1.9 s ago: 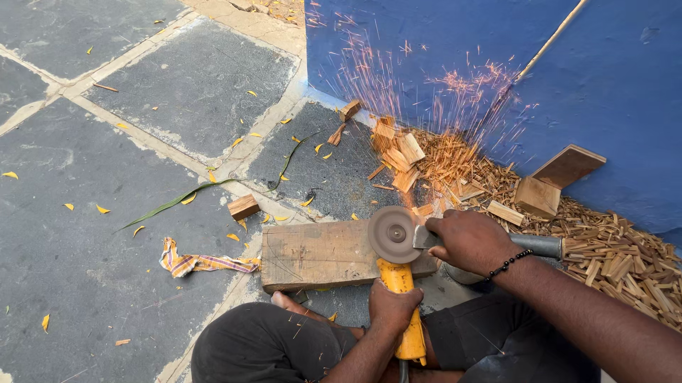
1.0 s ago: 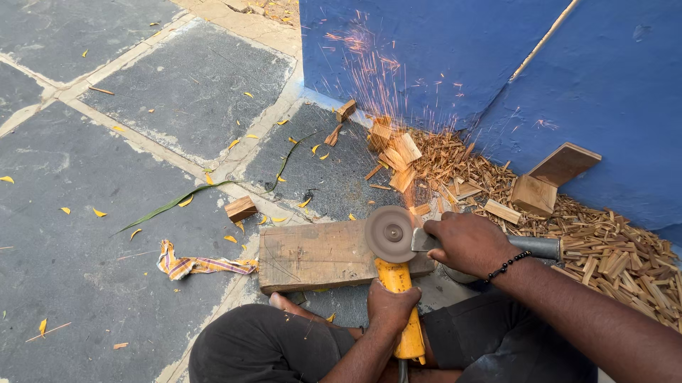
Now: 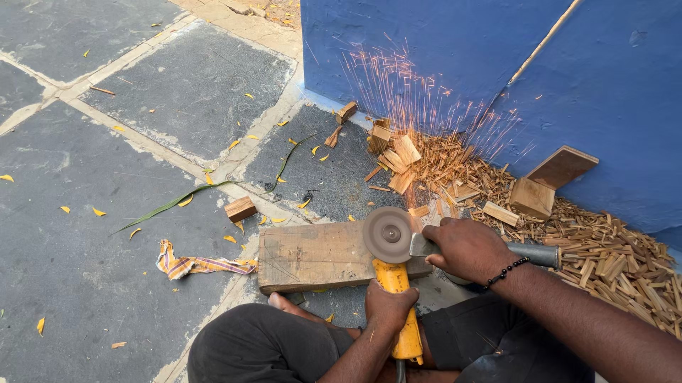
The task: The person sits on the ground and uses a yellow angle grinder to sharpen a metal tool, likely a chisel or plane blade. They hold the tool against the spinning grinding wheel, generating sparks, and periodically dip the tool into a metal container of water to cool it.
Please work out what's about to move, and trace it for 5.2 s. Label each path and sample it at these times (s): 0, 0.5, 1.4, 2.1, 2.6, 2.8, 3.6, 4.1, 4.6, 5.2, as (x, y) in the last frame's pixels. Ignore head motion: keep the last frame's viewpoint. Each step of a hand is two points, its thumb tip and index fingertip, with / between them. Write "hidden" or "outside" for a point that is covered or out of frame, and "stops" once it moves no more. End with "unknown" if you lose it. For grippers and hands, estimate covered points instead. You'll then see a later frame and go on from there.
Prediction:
wide metal chisel: (482, 250) (494, 282) (498, 307) (525, 313) (527, 316) (516, 316) (555, 364) (494, 252) (487, 253) (486, 251)
right hand: (429, 262)/(430, 236) (464, 271)/(445, 265) (512, 274)/(496, 329) (524, 288)/(532, 352) (525, 289)/(534, 356) (521, 287)/(510, 348) (582, 348)/(506, 364) (442, 275)/(429, 241) (439, 276)/(426, 243) (436, 274)/(424, 241)

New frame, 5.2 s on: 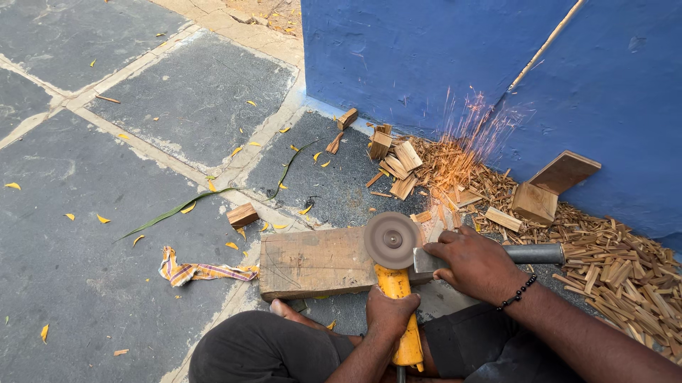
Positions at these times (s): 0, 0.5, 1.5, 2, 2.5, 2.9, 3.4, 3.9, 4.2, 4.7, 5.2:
right hand: (439, 279)/(426, 247) (436, 276)/(425, 246) (435, 271)/(427, 241) (436, 268)/(427, 241) (438, 267)/(429, 241) (437, 267)/(430, 239) (436, 265)/(430, 238) (435, 262)/(430, 234) (437, 262)/(431, 234) (436, 266)/(431, 237) (436, 274)/(430, 244)

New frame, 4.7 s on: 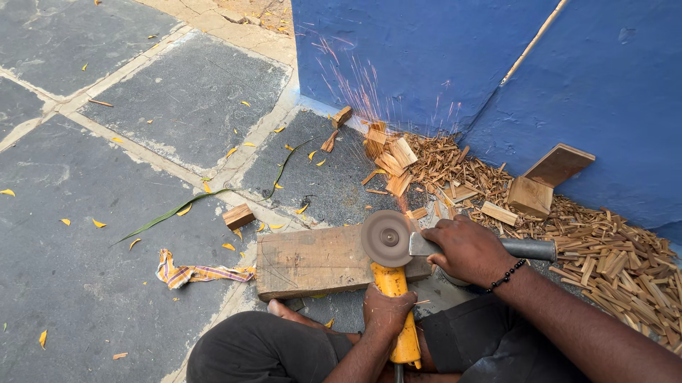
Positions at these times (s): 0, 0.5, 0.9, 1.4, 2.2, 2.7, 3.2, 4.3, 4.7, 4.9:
wide metal chisel: (482, 247) (483, 254) (481, 307) (503, 328) (522, 239) (517, 255) (539, 253) (500, 292) (506, 285) (544, 258)
right hand: (431, 262)/(426, 233) (431, 270)/(425, 240) (472, 306)/(437, 279) (528, 323)/(460, 309) (487, 253)/(491, 250) (499, 260)/(496, 256) (533, 261)/(512, 237) (512, 268)/(460, 267) (491, 264)/(467, 260) (499, 264)/(501, 244)

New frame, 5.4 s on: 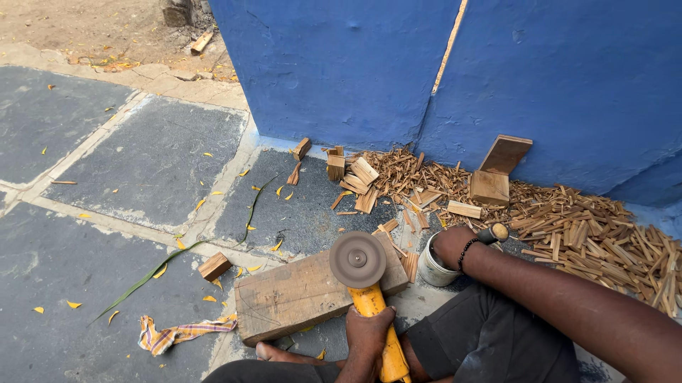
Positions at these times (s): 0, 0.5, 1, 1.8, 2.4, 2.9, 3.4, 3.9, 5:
wide metal chisel: (474, 239) (505, 247) (488, 269) (443, 243) (438, 244) stops
right hand: (446, 255)/(448, 251) (475, 260)/(471, 241) (467, 249)/(442, 246) (402, 276)/(395, 247) (397, 275)/(392, 247) stops

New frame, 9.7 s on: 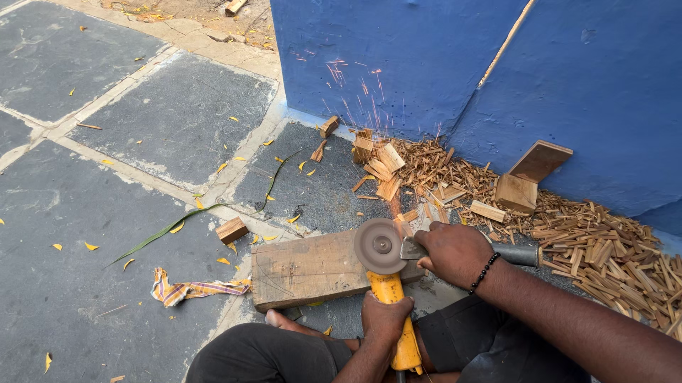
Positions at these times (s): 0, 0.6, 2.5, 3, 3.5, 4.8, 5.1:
yellow angle grinder: (386, 287) (386, 287) (368, 270) (366, 266) (368, 274) (374, 285) (375, 285)
wide metal chisel: (471, 252) (470, 254) hidden hidden hidden (448, 304) (459, 301)
left hand: (412, 301)/(392, 297) (412, 301)/(392, 296) outside outside outside (399, 298)/(383, 292) (400, 300)/(385, 294)

